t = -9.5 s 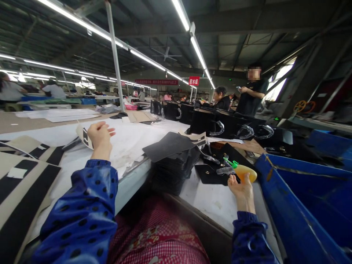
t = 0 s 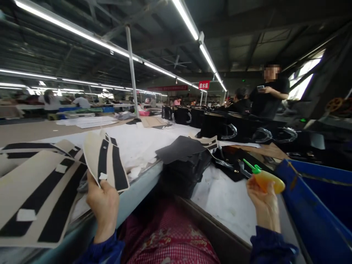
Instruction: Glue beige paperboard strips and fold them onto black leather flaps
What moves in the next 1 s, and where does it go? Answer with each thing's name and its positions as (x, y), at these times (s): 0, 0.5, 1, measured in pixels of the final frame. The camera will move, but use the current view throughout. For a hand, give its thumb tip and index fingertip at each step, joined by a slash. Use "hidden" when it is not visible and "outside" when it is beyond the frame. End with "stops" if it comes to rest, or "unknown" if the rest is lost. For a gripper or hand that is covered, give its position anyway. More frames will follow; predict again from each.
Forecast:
yellow glue bottle with green nozzle: (267, 181) (227, 162) (220, 155)
black leather flap with striped beige backing: (106, 160) (105, 161) (98, 162)
left hand: (104, 180)/(93, 167) (101, 176)/(92, 165) (101, 181)/(80, 174)
right hand: (271, 181)/(263, 176) (229, 161)/(221, 161) (220, 152)/(218, 154)

